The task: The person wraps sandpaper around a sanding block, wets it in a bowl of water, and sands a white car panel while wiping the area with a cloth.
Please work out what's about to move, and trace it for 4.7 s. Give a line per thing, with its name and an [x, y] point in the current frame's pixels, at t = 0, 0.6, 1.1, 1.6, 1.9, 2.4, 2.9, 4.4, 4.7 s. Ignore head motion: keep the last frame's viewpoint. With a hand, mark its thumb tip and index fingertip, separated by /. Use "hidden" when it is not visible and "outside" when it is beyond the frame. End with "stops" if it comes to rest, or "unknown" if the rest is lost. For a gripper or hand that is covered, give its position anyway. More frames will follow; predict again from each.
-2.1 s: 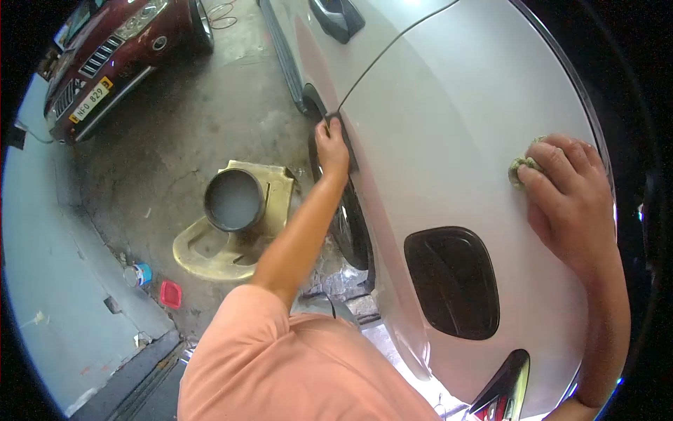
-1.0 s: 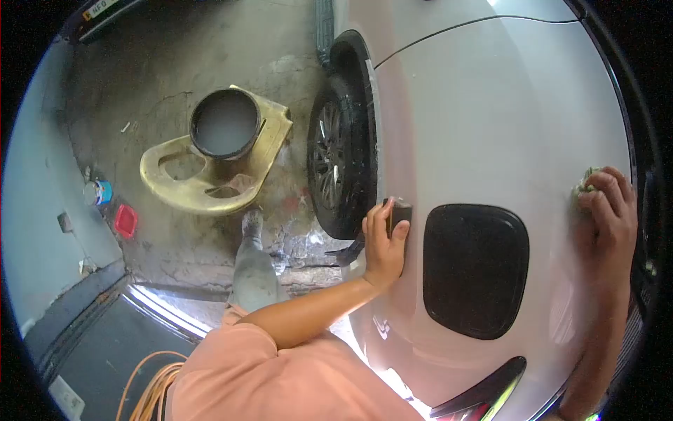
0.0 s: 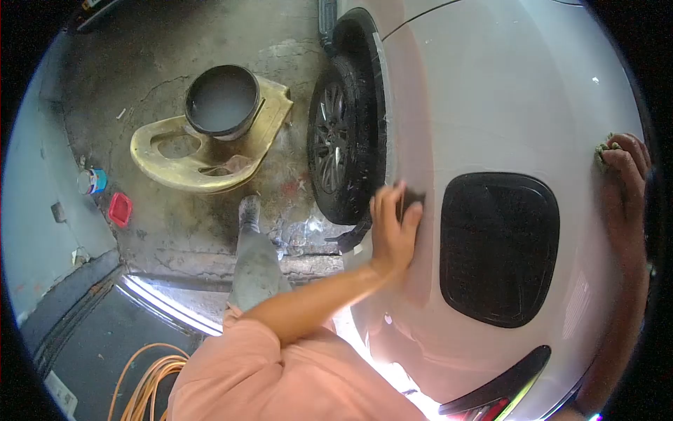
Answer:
sanding block wrapped in dark sandpaper: [410, 219] [405, 148] [403, 172] [403, 217] [400, 151] [404, 166] [412, 183] [305, 185] [175, 242]
left hand: [416, 207]/[399, 185] [411, 126]/[395, 116] [410, 159]/[394, 144] [410, 204]/[392, 185] [404, 127]/[390, 120] [408, 148]/[390, 134] [419, 165]/[399, 146] [279, 148]/[280, 141] [156, 221]/[160, 215]
right hand: [614, 167]/[611, 158] [614, 165]/[611, 157] [603, 171]/[604, 157] [608, 163]/[603, 153] [606, 166]/[603, 156] [610, 170]/[608, 166] [608, 164]/[608, 161] [618, 170]/[611, 146] [612, 159]/[614, 132]

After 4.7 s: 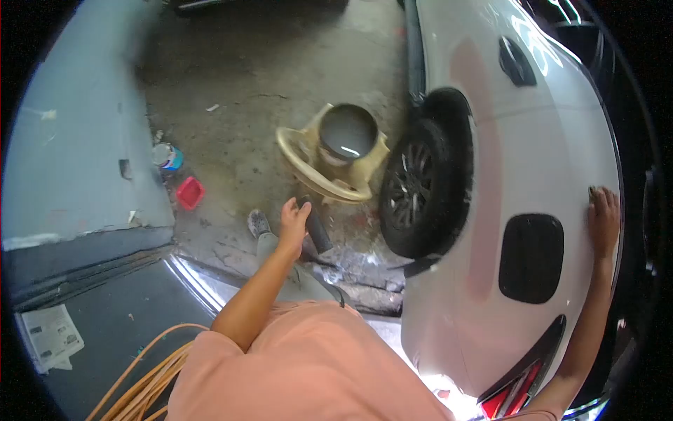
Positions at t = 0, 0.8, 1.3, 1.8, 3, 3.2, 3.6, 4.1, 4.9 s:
sanding block wrapped in dark sandpaper: [314, 226] [140, 153] [161, 124] [219, 61] outside outside outside [389, 59] [239, 124]
green cloth: [593, 195] [139, 152] [142, 140] [193, 62] outside outside outside [359, 36] [340, 139]
beige plastic chair: [332, 166] [332, 166] [324, 153] [331, 162] [338, 188] stops
black water bowl: [348, 132] [348, 132] [345, 132] [352, 139] [349, 160] stops
left hand: [308, 204]/[301, 202] [140, 149]/[151, 147] [133, 138]/[143, 132] [187, 54]/[201, 57] outside outside outside [365, 37]/[383, 54] [338, 154]/[344, 164]
right hand: [598, 204]/[599, 188] [131, 158]/[128, 145] [271, 142]/[260, 155] [306, 164]/[309, 168] outside outside outside/[362, 5] [392, 57]/[405, 72] [248, 121]/[239, 143]

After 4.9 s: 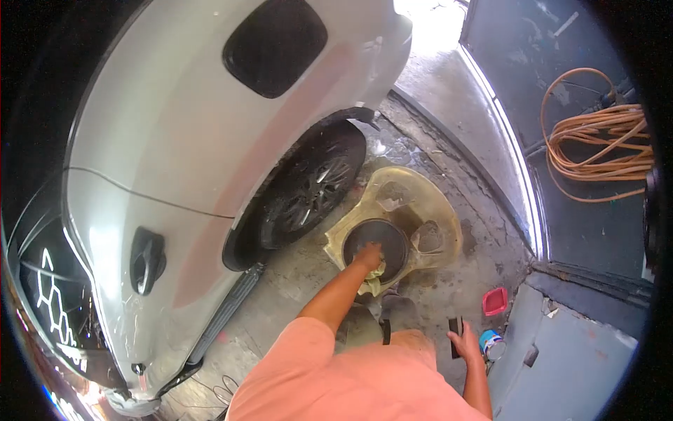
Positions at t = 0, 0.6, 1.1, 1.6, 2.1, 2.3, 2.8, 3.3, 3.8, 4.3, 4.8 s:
sanding block wrapped in dark sandpaper: [455, 337] [434, 337] [269, 184] [289, 117] [292, 118] [275, 137] [307, 106] [322, 95] [320, 96] [303, 104] [329, 82]
green cloth: [372, 276] [374, 271] [144, 97] [146, 78] [152, 71] [154, 70] [156, 70] [157, 69] [156, 70] [158, 70] [154, 63]
left hand: [384, 262]/[381, 250] [371, 272]/[380, 262] [134, 100]/[155, 78] [133, 88]/[149, 62] [140, 80]/[148, 58] [142, 81]/[151, 57] [144, 81]/[154, 57] [143, 81]/[154, 55] [142, 84]/[154, 57] [143, 84]/[157, 56] [137, 82]/[157, 59]
right hand: [448, 335]/[462, 320] [438, 324]/[436, 325] [267, 177]/[281, 168] [290, 114]/[314, 109] [297, 110]/[314, 106] [280, 129]/[299, 124] [317, 93]/[332, 91] [327, 88]/[338, 88] [329, 86]/[341, 85] [311, 94]/[327, 91] [337, 71]/[351, 70]

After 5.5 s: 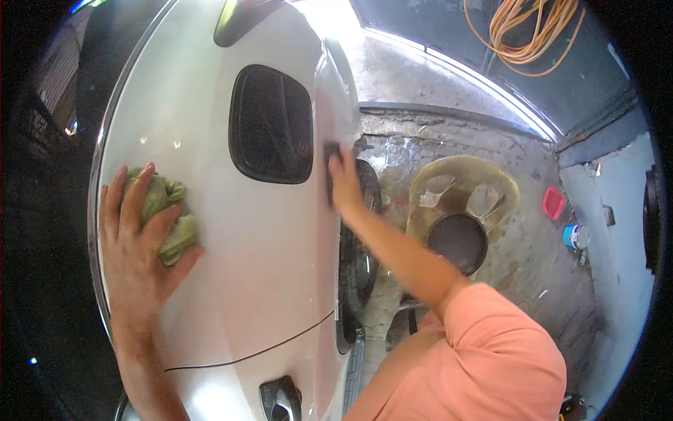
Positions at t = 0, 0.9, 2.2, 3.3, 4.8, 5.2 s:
sanding block wrapped in dark sandpaper: [331, 172] [332, 180] [326, 219] [333, 183] [330, 201] [335, 180]
left hand: [184, 249]/[165, 209] [171, 226]/[168, 199] stops
right hand: [333, 159]/[340, 146] [335, 168]/[340, 155] [323, 225]/[334, 195] [330, 188]/[338, 163] [330, 200]/[337, 174] [336, 180]/[340, 158]

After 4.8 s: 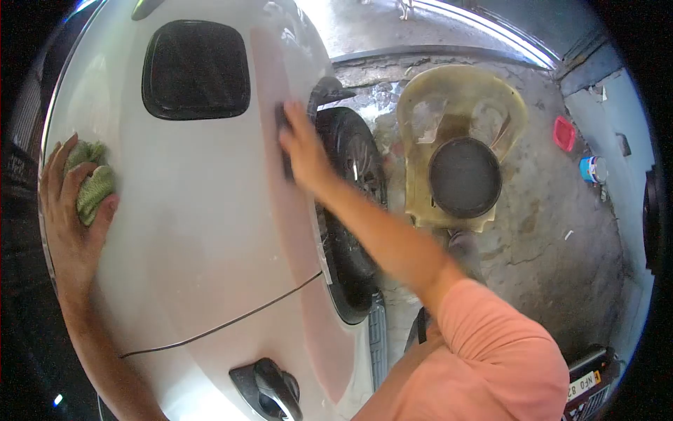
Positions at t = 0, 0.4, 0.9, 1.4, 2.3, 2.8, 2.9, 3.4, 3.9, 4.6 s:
sanding block wrapped in dark sandpaper: [285, 139] [289, 115] [287, 114] [287, 119] [265, 123] [270, 124] [267, 92] [280, 195] [282, 181] [263, 58]
green cloth: [91, 182] [92, 183] [92, 184] [93, 185] [91, 182] [91, 182] [89, 181] [92, 127] [94, 122] [94, 120]
left hand: [97, 193]/[80, 166] [97, 195]/[80, 168] [96, 196]/[81, 169] [92, 198]/[80, 171] [87, 198]/[86, 173] [90, 203]/[89, 172] [87, 202]/[87, 173] [93, 134]/[86, 114] [89, 134]/[95, 93] [96, 132]/[96, 105]
right hand: [284, 138]/[288, 107] [287, 113]/[290, 91] [285, 110]/[289, 86] [287, 113]/[290, 89] [261, 117]/[265, 85] [264, 119]/[269, 91] [261, 80]/[269, 58] [279, 194]/[278, 159] [278, 168]/[278, 135] [260, 52]/[267, 37]

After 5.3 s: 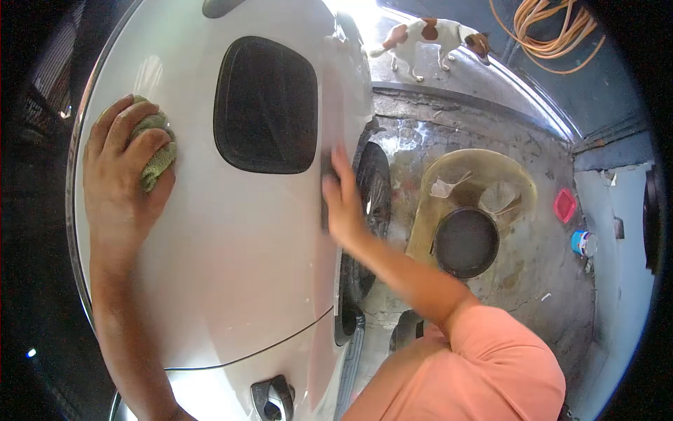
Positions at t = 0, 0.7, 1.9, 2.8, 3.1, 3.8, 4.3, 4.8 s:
sanding block wrapped in dark sandpaper: [328, 189] [331, 156] [328, 95] [331, 85] [326, 207] [332, 91] [333, 94] [334, 112]
green cloth: [155, 145] [185, 124] [186, 124] [185, 121] [187, 126] stops
left hand: [150, 159]/[153, 137] [181, 142]/[192, 117] [181, 146]/[193, 119] [180, 147]/[194, 116] [182, 143]/[188, 119] [183, 145]/[188, 126] stops
right hand: [326, 185]/[335, 155] [330, 144]/[338, 120] [327, 87]/[335, 69] [332, 69]/[338, 57] [326, 195]/[335, 165] [331, 79]/[337, 64] [333, 81]/[339, 66] [335, 100]/[341, 83]

